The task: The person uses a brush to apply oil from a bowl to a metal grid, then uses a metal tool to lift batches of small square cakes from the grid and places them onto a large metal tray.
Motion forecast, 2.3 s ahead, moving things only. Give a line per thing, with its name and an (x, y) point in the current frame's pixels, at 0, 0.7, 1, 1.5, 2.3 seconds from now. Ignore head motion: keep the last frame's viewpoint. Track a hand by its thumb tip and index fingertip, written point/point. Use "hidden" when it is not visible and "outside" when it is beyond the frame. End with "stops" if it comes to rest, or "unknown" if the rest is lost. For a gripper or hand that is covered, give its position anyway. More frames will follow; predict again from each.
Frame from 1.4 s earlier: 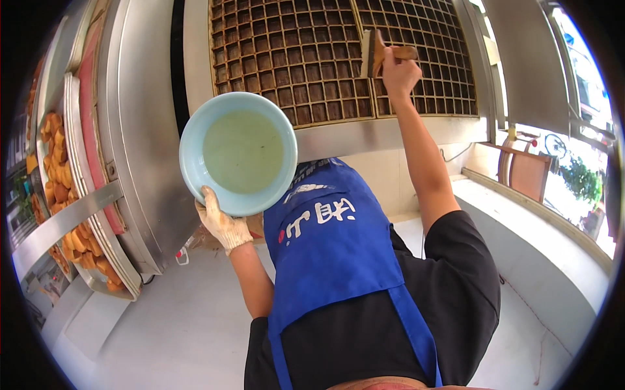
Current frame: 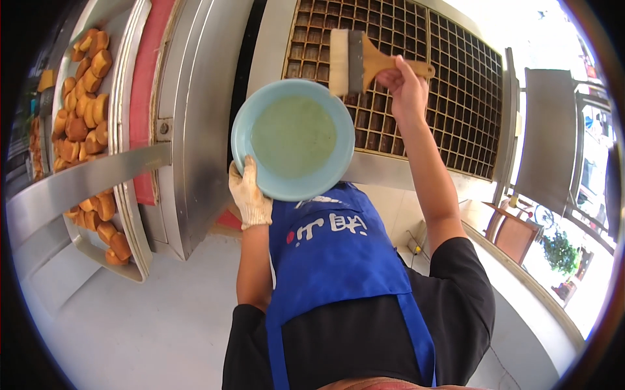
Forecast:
light blue plastic bowl: (293, 139) (282, 149) (283, 150) (279, 151) (296, 147)
wide wooden-handled brush: (369, 63) (388, 58) (423, 73) (352, 49) (430, 82)
left hand: (250, 156)/(250, 153) (236, 167)/(235, 163) (236, 168)/(235, 165) (235, 170)/(233, 165) (254, 165)/(246, 161)
right hand: (397, 58)/(389, 61) (400, 51)/(398, 57) (432, 64)/(433, 74) (355, 39)/(359, 52) (437, 74)/(438, 84)

